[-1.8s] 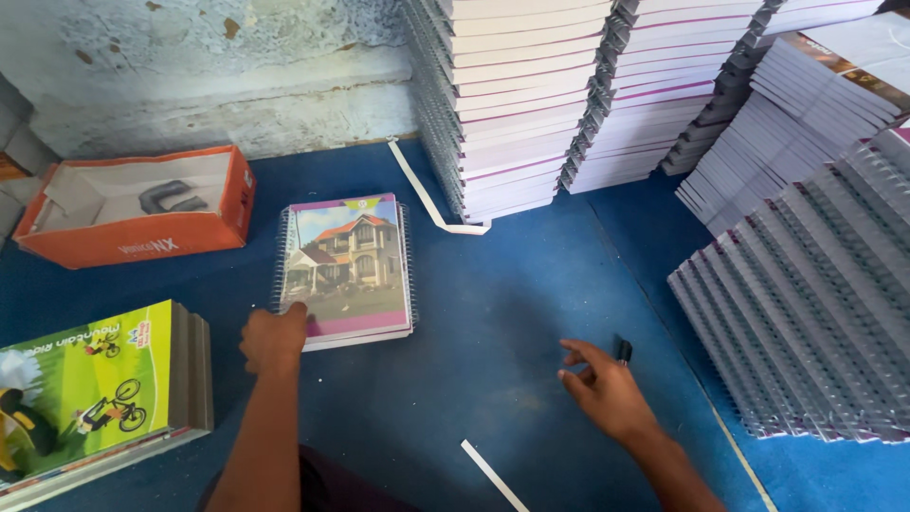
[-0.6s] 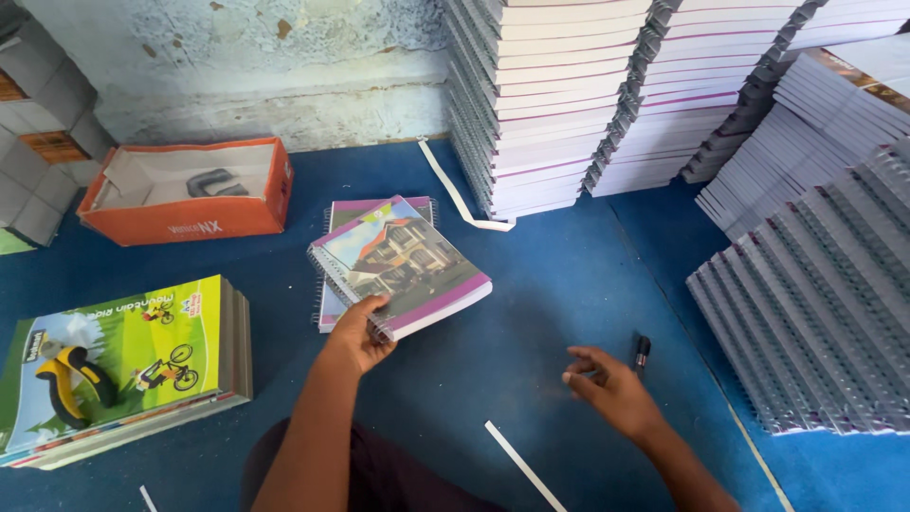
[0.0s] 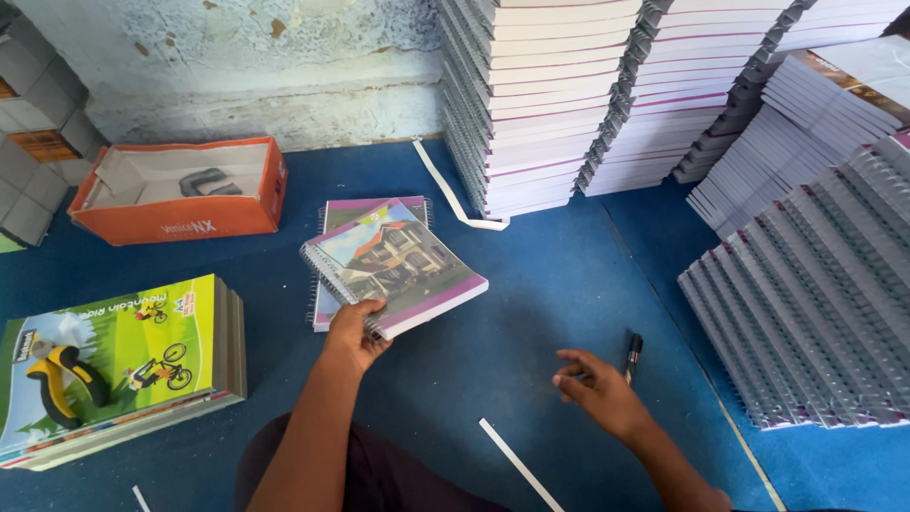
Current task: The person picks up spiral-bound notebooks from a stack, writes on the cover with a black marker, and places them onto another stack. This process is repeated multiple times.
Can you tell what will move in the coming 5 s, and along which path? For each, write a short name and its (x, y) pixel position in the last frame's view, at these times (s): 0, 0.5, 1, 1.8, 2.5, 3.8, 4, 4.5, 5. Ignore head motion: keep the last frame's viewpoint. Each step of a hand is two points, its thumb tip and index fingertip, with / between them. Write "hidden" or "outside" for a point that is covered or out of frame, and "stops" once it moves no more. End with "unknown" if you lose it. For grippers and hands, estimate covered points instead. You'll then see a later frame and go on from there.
spiral notebook with house picture and purple bands: (395, 266) (415, 277) (416, 283) (484, 283) (554, 322) (545, 353) (540, 361) stops
left hand: (380, 300)/(381, 304) (394, 307)/(397, 310) (402, 313)/(405, 316) (402, 307)/(405, 315) (525, 348)/(537, 335) (515, 332)/(503, 322) (507, 338)/(495, 334) (503, 345)/(476, 341) (501, 352)/(471, 335)
right hand: (556, 378)/(559, 357) (521, 355)/(518, 347) (475, 304)/(463, 316) (536, 307)/(529, 310) (642, 320)/(622, 328) (588, 368)/(594, 343) (583, 368)/(583, 353) (576, 372)/(595, 350) (621, 359)/(639, 363)

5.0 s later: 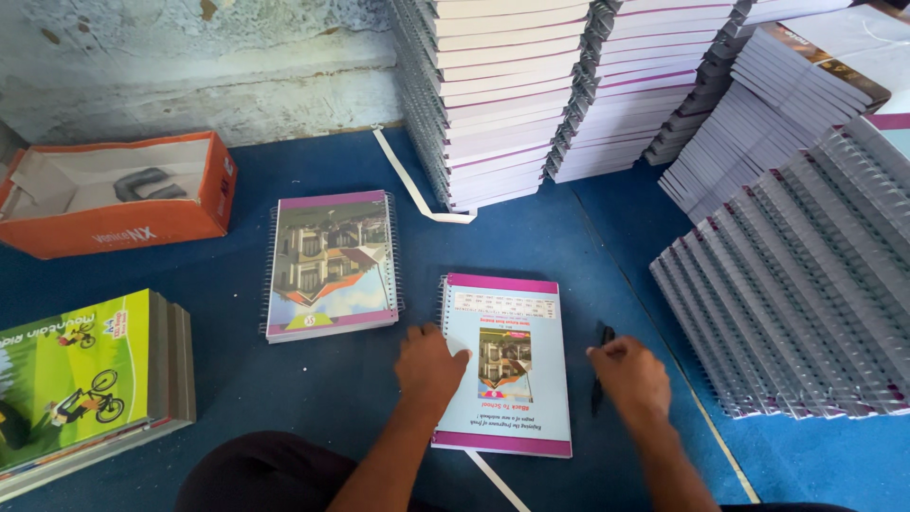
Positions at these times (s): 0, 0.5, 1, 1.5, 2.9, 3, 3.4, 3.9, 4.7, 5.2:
black marker: (601, 368) (595, 366) (553, 303) (509, 297) (510, 309) (508, 309) (537, 299) (586, 311) (605, 360) (603, 338)
left hand: (467, 354)/(435, 338) (467, 356)/(448, 313) (467, 355)/(448, 320) (464, 355)/(447, 322) (464, 357)/(447, 323) (464, 356)/(447, 323) (464, 355)/(447, 321) (467, 352)/(440, 312) (458, 349)/(430, 342) (464, 347)/(456, 357)
right hand: (590, 354)/(609, 356) (589, 370)/(606, 390) (564, 310)/(564, 309) (515, 299)/(505, 290) (506, 308)/(496, 303) (503, 309)/(494, 303) (521, 302)/(521, 287) (580, 330)/(597, 351) (594, 359)/(620, 379) (560, 383)/(571, 382)

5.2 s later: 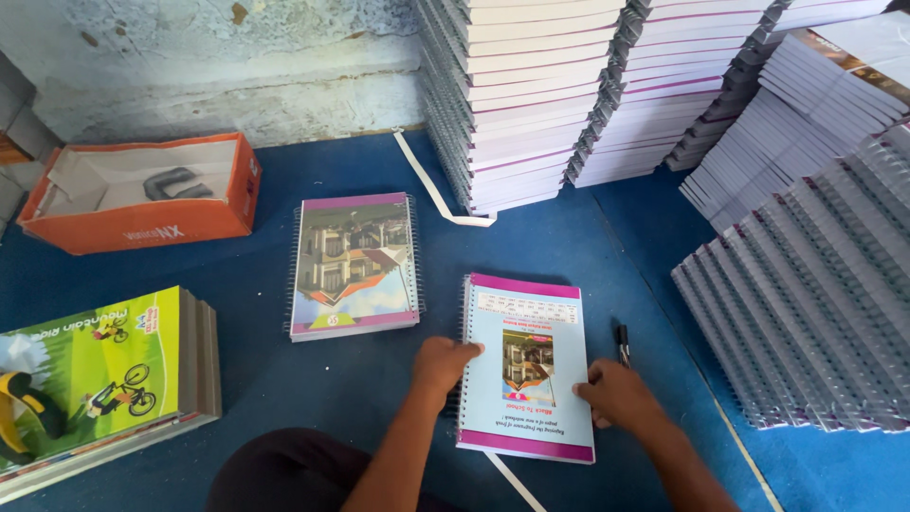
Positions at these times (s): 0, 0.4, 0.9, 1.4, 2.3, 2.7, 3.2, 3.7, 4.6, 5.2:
spiral notebook with house picture and purple bands: (526, 366) (527, 362) (532, 357) (529, 341) (841, 245) outside outside outside outside outside
left hand: (481, 349)/(472, 359) (490, 353)/(481, 340) (498, 361)/(490, 326) (487, 349)/(472, 317) (759, 249)/(746, 241) outside outside outside outside (601, 298)/(590, 309)
right hand: (577, 387)/(587, 386) (578, 385)/(585, 383) (579, 389)/(585, 384) (595, 367)/(588, 348) outside outside outside outside outside (704, 298)/(711, 318)

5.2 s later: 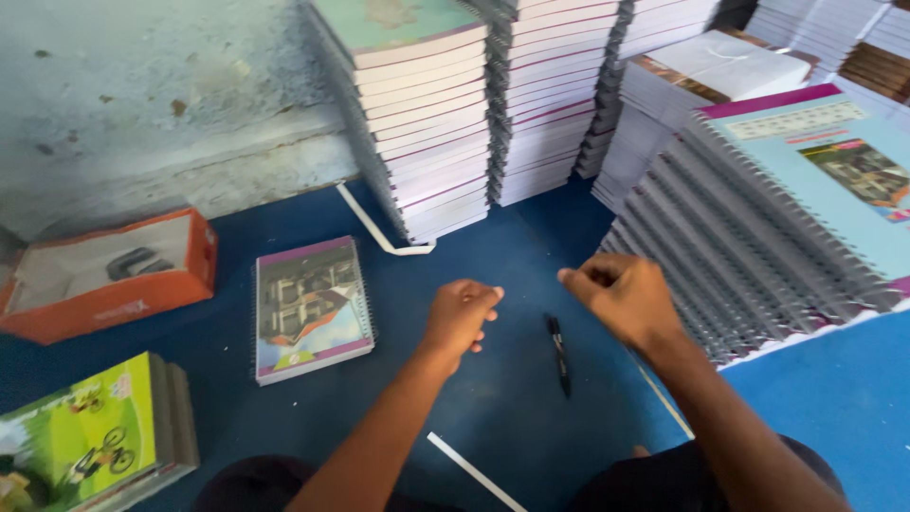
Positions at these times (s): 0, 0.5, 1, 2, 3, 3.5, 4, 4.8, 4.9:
spiral notebook with house picture and purple bands: (311, 307) (311, 307) (311, 307) (302, 298) (320, 303) (386, 305) (413, 312) (435, 332) (441, 337)
left hand: (500, 292)/(496, 303) (353, 331)/(351, 337) (311, 326)/(308, 324) (294, 321)/(295, 322) (289, 330)/(295, 328) (364, 325)/(366, 320) (366, 309)/(421, 307) (341, 320)/(424, 299) (342, 318)/(424, 296)
right hand: (566, 276)/(579, 292) (508, 363)/(513, 363) (489, 374)/(498, 373) (354, 309)/(380, 301) (362, 313)/(364, 304) (419, 296)/(416, 279) (443, 335)/(428, 307) (369, 399)/(404, 338) (425, 358)/(458, 309)

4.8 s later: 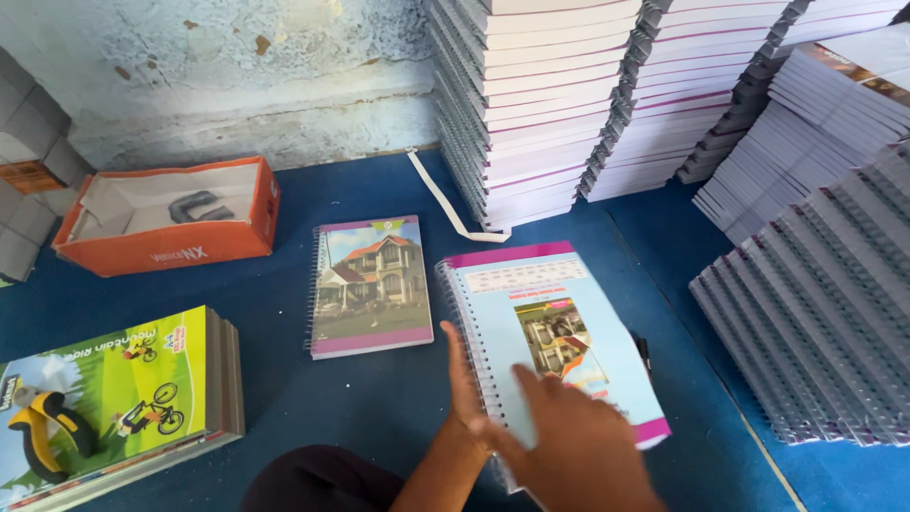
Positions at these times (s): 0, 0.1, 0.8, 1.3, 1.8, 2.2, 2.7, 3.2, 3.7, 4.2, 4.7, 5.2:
spiral notebook with house picture and purple bands: (556, 356) (554, 359) (559, 358) (559, 350) (550, 366) (546, 372) stops
black marker: (643, 353) (643, 353) (643, 353) (643, 353) (643, 353) (643, 353) (650, 382) (653, 335) (565, 307) (551, 307) stops
left hand: (439, 322)/(533, 310) (440, 319)/(533, 306) (445, 307)/(525, 309) (500, 341)/(494, 321) (496, 366)/(488, 341) (493, 372)/(485, 347) (502, 364)/(479, 349) stops
right hand: (476, 426)/(520, 358) (542, 385)/(581, 330) (607, 348)/(599, 334) (595, 348)/(601, 331) (583, 361)/(590, 354) (608, 361)/(611, 366) (635, 384)/(659, 402) (636, 337)/(640, 340) (553, 310)/(540, 303) (536, 313)/(530, 308) stops

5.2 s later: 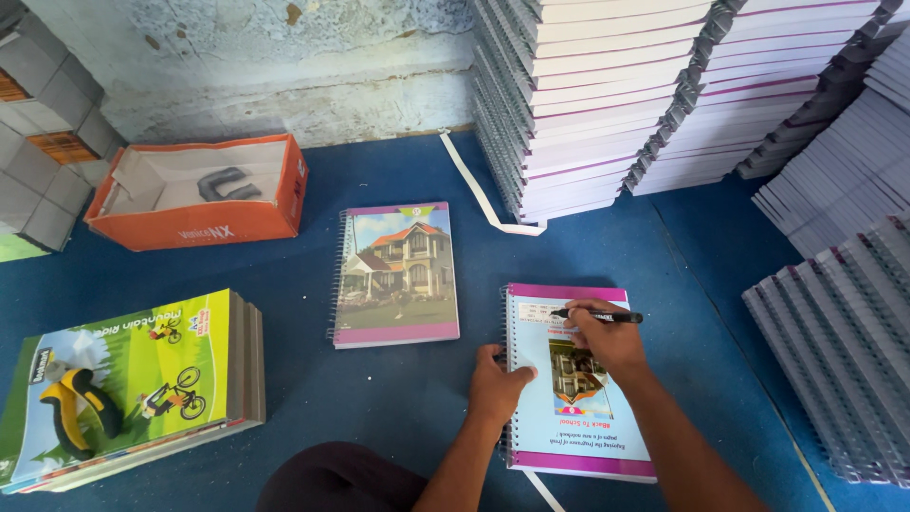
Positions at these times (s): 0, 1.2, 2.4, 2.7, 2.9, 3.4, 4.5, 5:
spiral notebook with house picture and purple bands: (579, 378) (579, 378) (615, 373) (620, 383) (631, 407) (658, 415) outside outside
black marker: (597, 314) (688, 378) (709, 416) stops
left hand: (533, 370)/(503, 348) (535, 370)/(510, 350) (587, 361)/(576, 324) (612, 368)/(601, 323) (634, 379)/(641, 326) (665, 380)/(710, 321) outside outside
right hand: (575, 313)/(568, 308) (670, 395)/(703, 417) (637, 365)/(628, 321) (653, 367)/(603, 300) (679, 356)/(630, 296) (718, 430)/(694, 363) outside outside

